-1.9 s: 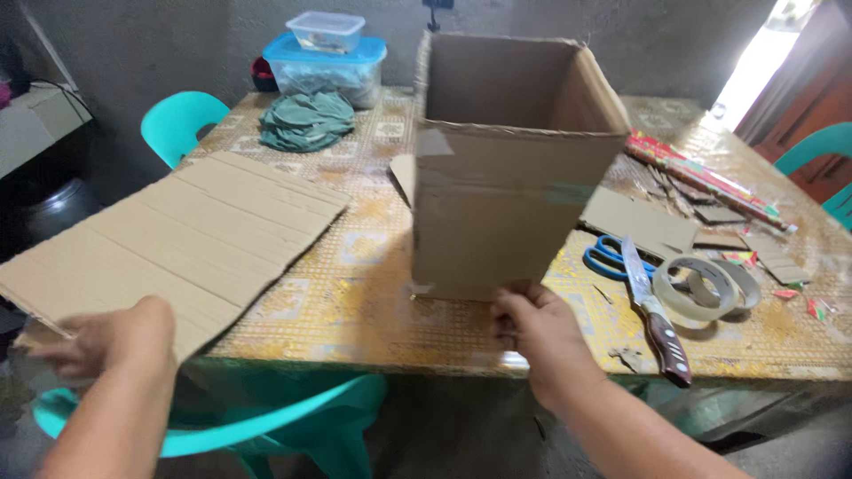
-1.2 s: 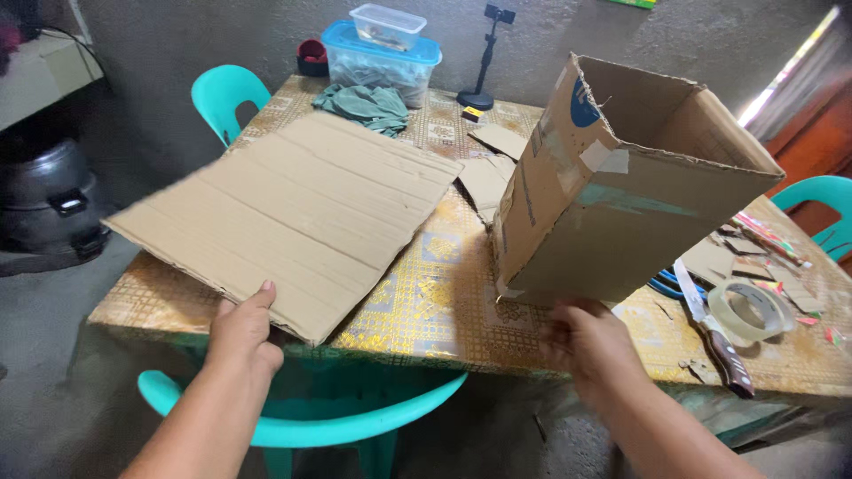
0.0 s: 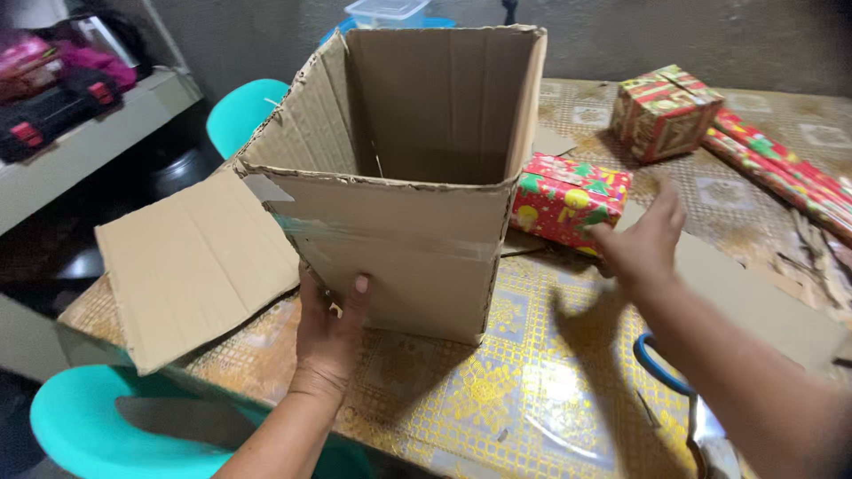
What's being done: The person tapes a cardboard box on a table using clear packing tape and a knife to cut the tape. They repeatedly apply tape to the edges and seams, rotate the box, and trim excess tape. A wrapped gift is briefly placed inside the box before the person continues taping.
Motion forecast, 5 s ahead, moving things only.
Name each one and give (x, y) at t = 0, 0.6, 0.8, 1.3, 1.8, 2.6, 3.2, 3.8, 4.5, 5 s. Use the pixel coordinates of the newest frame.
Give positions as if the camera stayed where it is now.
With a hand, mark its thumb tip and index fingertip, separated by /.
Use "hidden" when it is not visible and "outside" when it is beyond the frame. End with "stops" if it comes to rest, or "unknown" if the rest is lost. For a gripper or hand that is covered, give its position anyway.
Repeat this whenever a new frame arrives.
open cardboard box: (399, 193) (363, 194) (360, 190) (370, 195) (391, 192) (466, 264) (484, 267) (498, 278) (488, 279) (513, 254)
red gift with green and yellow print: (570, 202) (644, 167) (707, 173) (704, 191) stops
left hand: (363, 284)/(316, 255) (402, 313)/(325, 283) (400, 314)/(324, 287) (377, 310)/(279, 299) (340, 282)/(275, 247) (354, 315)/(327, 224) (372, 334)/(366, 251) (346, 228)/(339, 153) (320, 268)/(354, 190) (348, 297)/(420, 323)
right hand: (590, 226)/(654, 181) (644, 193)/(708, 156) (632, 205)/(649, 186) (546, 208)/(579, 190) (532, 63)/(477, 73) outside/(708, 128) (720, 221)/(687, 133) (791, 183)/(708, 120) outside/(627, 172) (765, 257)/(618, 269)

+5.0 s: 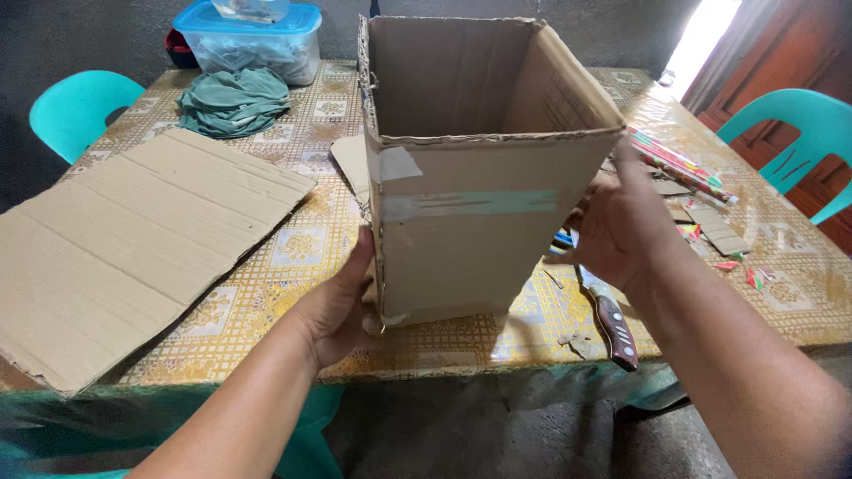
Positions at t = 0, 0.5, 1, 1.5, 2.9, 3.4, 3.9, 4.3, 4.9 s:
open cardboard box: (473, 176) (497, 93) (475, 163) (462, 164) (477, 167) (434, 180) (438, 191) (444, 192) (365, 195)
knife with brown handle: (600, 302) (600, 302) (600, 302) (600, 302) (588, 286) (569, 233) (591, 209) stops
blue-handled scissors: (566, 243) (566, 243) (566, 243) (566, 243) (566, 243) (566, 243) (608, 253) (566, 253) (554, 261)
left hand: (357, 229)/(402, 259) (353, 179)/(389, 160) (328, 88)/(385, 61) (356, 73)/(351, 35) (481, 155)/(449, 110) (528, 185)/(506, 108) (333, 137)/(345, 76) (444, 214)/(383, 130) (436, 220)/(409, 156)
right hand: (625, 136)/(541, 178) (621, 104)/(529, 116) (590, 119)/(527, 116) (618, 106)/(568, 49) (584, 331)/(611, 313) (573, 259)/(583, 254) (534, 270)/(533, 257) (530, 288)/(548, 270) (569, 300)/(581, 286)

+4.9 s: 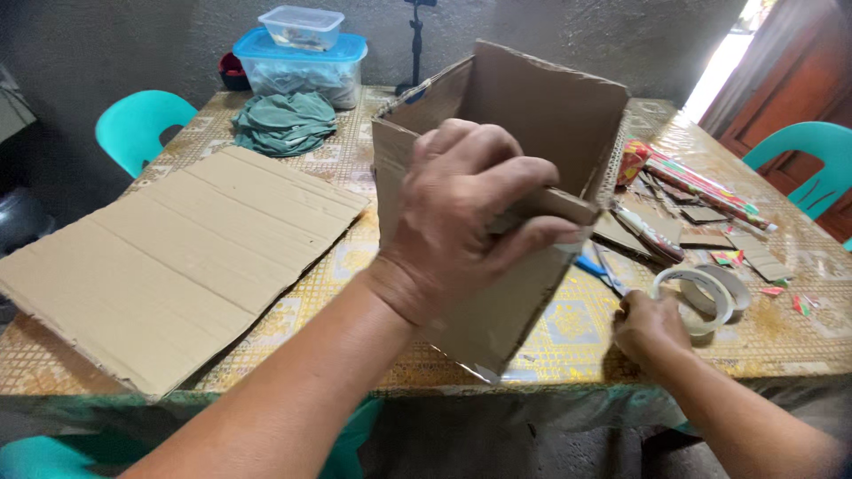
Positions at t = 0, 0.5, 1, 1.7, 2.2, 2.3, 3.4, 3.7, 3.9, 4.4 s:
open cardboard box: (493, 213) (503, 219) (519, 206) (519, 206) (507, 210) (504, 210) (480, 212) (493, 217) stops
blue-handled scissors: (607, 277) (690, 153) (739, 62) (727, 137) (651, 120) (649, 120) (648, 122) (643, 116) (637, 120) (642, 124)
left hand: (572, 236)/(546, 180) (622, 83)/(592, 91) (804, 111)/(717, 96) (649, 196)/(579, 163) (656, 209)/(604, 209) (653, 209)/(599, 211) (407, 130)/(437, 108) (416, 140)/(439, 107) (413, 138)/(441, 109) (413, 136)/(439, 102)
right hand: (615, 315)/(624, 302) (693, 228)/(702, 191) (756, 142)/(766, 101) (697, 215)/(748, 170) (644, 196)/(692, 137) (642, 197)/(692, 139) (635, 191)/(683, 169) (634, 189)/(687, 163) (631, 195)/(689, 159) (682, 174)/(679, 141)

